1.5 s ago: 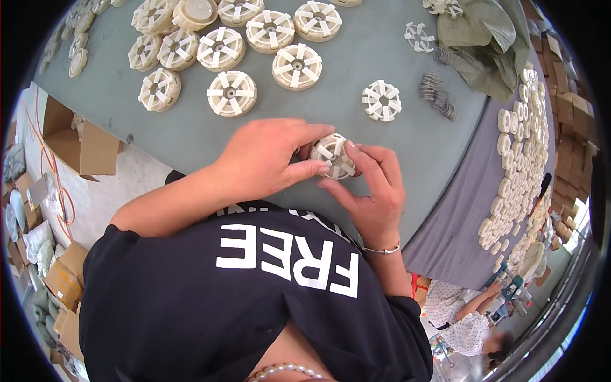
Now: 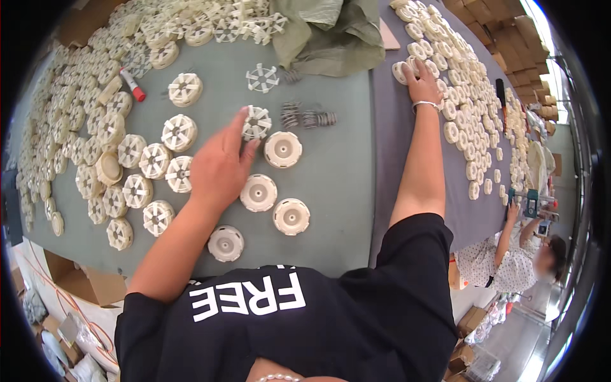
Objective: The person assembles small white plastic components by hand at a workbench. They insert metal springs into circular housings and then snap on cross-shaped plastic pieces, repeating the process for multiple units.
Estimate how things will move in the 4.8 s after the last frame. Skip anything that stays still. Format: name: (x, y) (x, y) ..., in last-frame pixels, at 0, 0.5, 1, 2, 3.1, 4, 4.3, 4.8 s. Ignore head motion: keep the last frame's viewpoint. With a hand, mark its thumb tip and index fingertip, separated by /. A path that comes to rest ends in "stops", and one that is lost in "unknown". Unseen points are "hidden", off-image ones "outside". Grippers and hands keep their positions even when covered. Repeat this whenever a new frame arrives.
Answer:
bunch of metal springs: hidden (232, 208) (241, 235) (203, 253) (209, 252) (256, 265) (253, 282) (262, 269)
round white plastic housing: (226, 244) (226, 244) (225, 246) (222, 251) (210, 248) stops
round white plastic housing: (259, 192) (259, 192) (259, 192) (249, 221) stops
round white plastic housing: hidden (325, 188) hidden hidden (299, 209) stops
round cream plastic housing: hidden (332, 155) (311, 167) stops
round white plastic housing: hidden (353, 179) (333, 196) stops
left hand: (255, 145)/(244, 109) (241, 211)/(248, 181) (246, 246)/(245, 213) (225, 254)/(222, 234) (214, 260)/(211, 227) (245, 268)/(249, 255) (244, 267)/(251, 266) (240, 267)/(246, 258)
right hand: (401, 66)/(416, 59) (332, 178)/(340, 145) (260, 243)/(264, 222) (268, 223)/(262, 218) (231, 267)/(224, 242) (267, 287)/(261, 260) (276, 303)/(259, 300) (276, 266)/(271, 264)

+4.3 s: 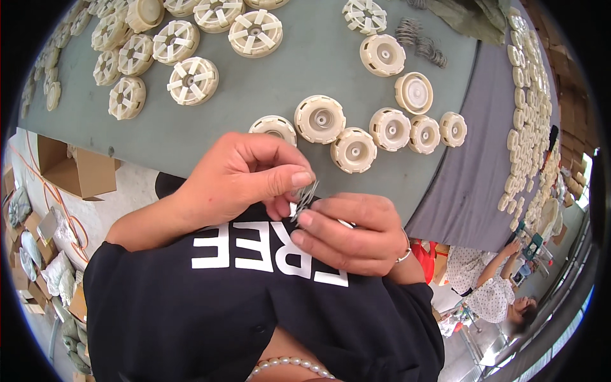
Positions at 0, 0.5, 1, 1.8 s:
bunch of metal springs: (305, 198) (328, 184) (324, 175) (332, 134)
left hand: (301, 174)/(306, 176) (303, 171)/(311, 162) (303, 187)/(312, 162) (320, 160)/(333, 132)
right hand: (321, 235)/(311, 225) (339, 186)/(344, 182) (322, 199)/(328, 196) (357, 150)/(368, 138)

